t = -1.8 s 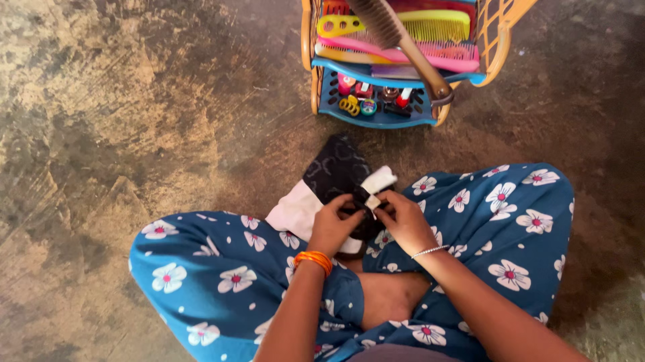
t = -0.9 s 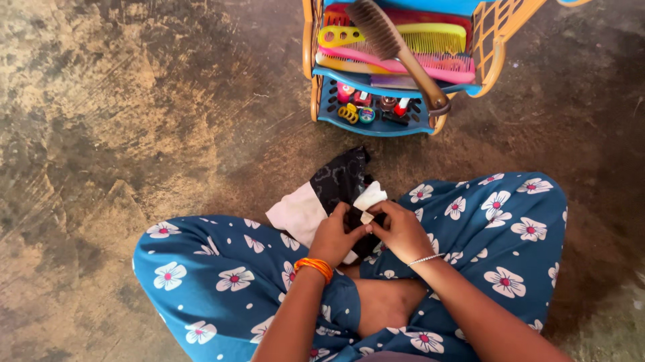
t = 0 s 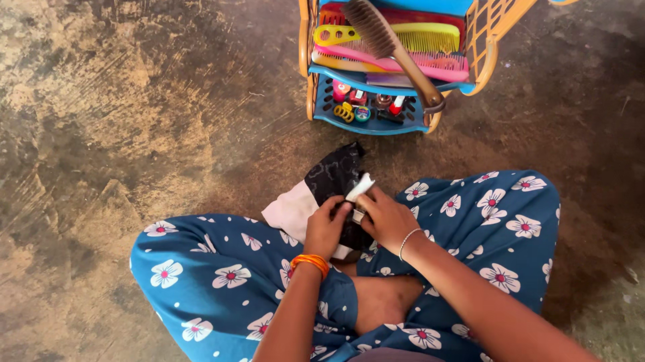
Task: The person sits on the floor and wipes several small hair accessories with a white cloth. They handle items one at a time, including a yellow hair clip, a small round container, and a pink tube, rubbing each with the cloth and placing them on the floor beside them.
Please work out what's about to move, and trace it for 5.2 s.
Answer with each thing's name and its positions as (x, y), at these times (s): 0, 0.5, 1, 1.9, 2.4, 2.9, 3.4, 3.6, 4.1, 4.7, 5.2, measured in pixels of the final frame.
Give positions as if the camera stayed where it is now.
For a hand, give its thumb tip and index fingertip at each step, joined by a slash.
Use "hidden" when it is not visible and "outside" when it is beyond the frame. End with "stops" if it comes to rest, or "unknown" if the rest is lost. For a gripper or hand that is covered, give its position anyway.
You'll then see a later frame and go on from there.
small white hair clip: (358, 215) (359, 218) (361, 210) (363, 223) (355, 219) (366, 215) (360, 216) (363, 214) (368, 209) (374, 216) (368, 207)
left hand: (348, 206)/(343, 199) (350, 208)/(346, 205) (337, 201)/(343, 197) (361, 224)/(355, 215) (348, 211)/(340, 209) (347, 214)/(354, 202) (346, 212)/(343, 213) (344, 205)/(339, 212) (356, 216)/(357, 204) (357, 221)/(358, 208) (339, 205)/(342, 199)
right hand: (364, 220)/(359, 204) (363, 225)/(366, 211) (368, 214)/(369, 205) (367, 222)/(367, 211) (359, 224)/(361, 213) (365, 222)/(366, 208) (360, 223)/(364, 210) (360, 223)/(363, 215) (371, 222)/(370, 204) (366, 227)/(371, 215) (366, 216)/(376, 208)

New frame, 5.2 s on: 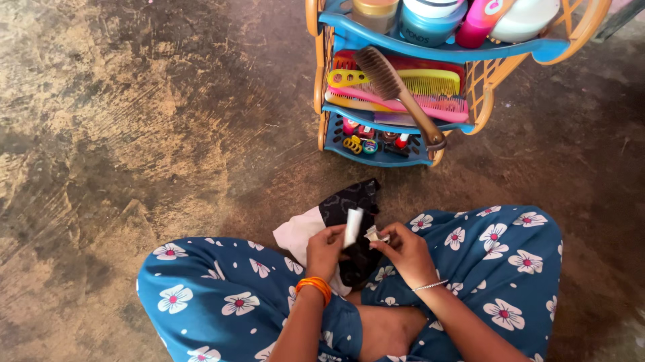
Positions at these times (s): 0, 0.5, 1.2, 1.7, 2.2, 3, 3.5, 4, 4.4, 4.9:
black and white cloth: (338, 219) (338, 222) (336, 225) (336, 225) (339, 231) (346, 232) (343, 228) (343, 234) (345, 233) (346, 230)
small white hair clip: (375, 235) (369, 245) (375, 244) (370, 248) (365, 252) (367, 239) (366, 245) (387, 226) (437, 194) (424, 194)
left hand: (346, 232)/(349, 226) (348, 236)/(350, 233) (351, 244)/(351, 231) (362, 246)/(351, 240) (354, 239)/(352, 256) (335, 225)/(334, 220) (351, 243)/(359, 237) (350, 252)/(353, 246) stops
right hand: (373, 244)/(383, 236) (369, 252)/(374, 242) (375, 248)/(374, 237) (372, 259)/(367, 242) (365, 259)/(366, 245) (371, 255)/(373, 242) (373, 255)/(373, 245) (392, 236)/(394, 229) (439, 201)/(447, 182) (428, 202)/(431, 199)

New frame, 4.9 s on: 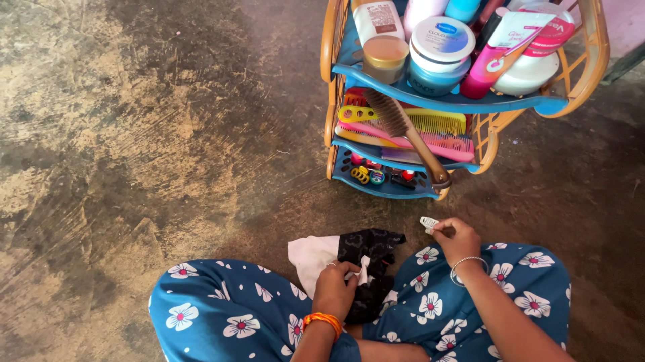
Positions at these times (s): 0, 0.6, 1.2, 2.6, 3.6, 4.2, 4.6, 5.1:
yellow hair clip: (360, 175) (360, 175) (354, 167) (374, 259) (372, 267) (368, 273) (374, 265) (367, 272)
left hand: (357, 276)/(357, 271) (310, 245)/(304, 252) (335, 239)/(336, 238) (342, 265)/(335, 267) (358, 279)/(362, 256) (367, 283)/(358, 261) (369, 275)/(359, 273) (367, 278)/(356, 268)
right hand: (433, 231)/(437, 228) (416, 238)/(413, 221) (355, 194)/(355, 171) (379, 273)/(384, 265) (383, 276)/(386, 269) (373, 285)/(377, 270) (375, 279)/(381, 257) (368, 287)/(374, 263)

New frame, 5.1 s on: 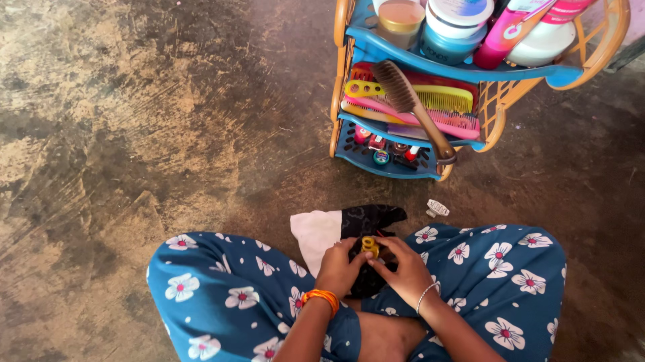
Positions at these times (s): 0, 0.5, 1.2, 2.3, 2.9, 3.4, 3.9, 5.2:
yellow hair clip: (370, 246) (379, 248) (387, 232) (377, 245) (383, 243) (388, 241) (392, 231) (373, 247)
left hand: (369, 254)/(357, 244) (358, 261)/(370, 237) (365, 265)/(378, 241) (366, 256)/(368, 233) (373, 263)/(387, 247) (376, 270)/(395, 254) (365, 258)/(372, 235) (368, 248)/(358, 242)
right hand: (370, 262)/(376, 239) (379, 258)/(381, 244) (393, 246)/(392, 233) (386, 252)/(380, 235) (393, 253)/(389, 230) (395, 252)/(393, 235) (395, 246)/(398, 227) (372, 262)/(377, 237)

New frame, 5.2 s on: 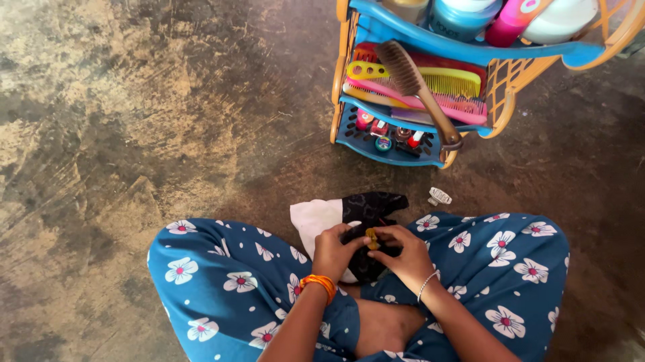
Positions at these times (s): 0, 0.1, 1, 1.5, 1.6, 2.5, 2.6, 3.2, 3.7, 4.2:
yellow hair clip: (372, 239) (373, 239) (393, 235) (389, 223) (390, 222) hidden hidden hidden (378, 238) (381, 228)
left hand: (367, 240)/(356, 234) (368, 239)/(356, 229) (364, 251)/(385, 232) (364, 253)/(385, 235) (363, 249)/(383, 230) (363, 250)/(382, 231) (368, 252)/(389, 232) (364, 251)/(386, 230) (355, 250)/(372, 222) (353, 246)/(372, 220)
right hand: (370, 254)/(376, 229) (371, 253)/(376, 232) (386, 245)/(389, 232) (392, 237)/(391, 222) (392, 234)/(392, 221) (389, 237)/(387, 225) (392, 237)/(387, 222) (391, 238)/(389, 222) (381, 244)/(382, 231) (386, 238)/(389, 224)

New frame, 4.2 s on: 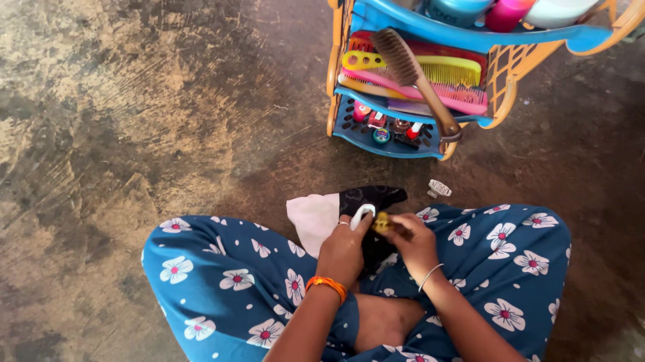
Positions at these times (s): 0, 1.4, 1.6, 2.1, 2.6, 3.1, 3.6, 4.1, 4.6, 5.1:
yellow hair clip: (381, 222) (389, 218) (385, 216) (377, 224) (372, 226) (372, 227) (382, 217) (391, 208) (395, 206) (393, 231)
left hand: (353, 241)/(371, 214) (358, 247)/(372, 216) (359, 246)/(371, 218) (358, 245)/(364, 215) (360, 244)/(361, 212) (358, 246)/(360, 212) (360, 247)/(379, 216) (365, 250)/(386, 225) (368, 246)/(386, 216) (360, 249)/(377, 220)
right hand: (386, 232)/(389, 218) (391, 227)/(392, 218) (394, 223)/(393, 214) (381, 234)/(379, 217) (383, 232)/(378, 218) (379, 239)/(377, 219) (390, 225)/(389, 218) (403, 216)/(394, 216) (403, 216)/(396, 213) (395, 220)/(391, 213)

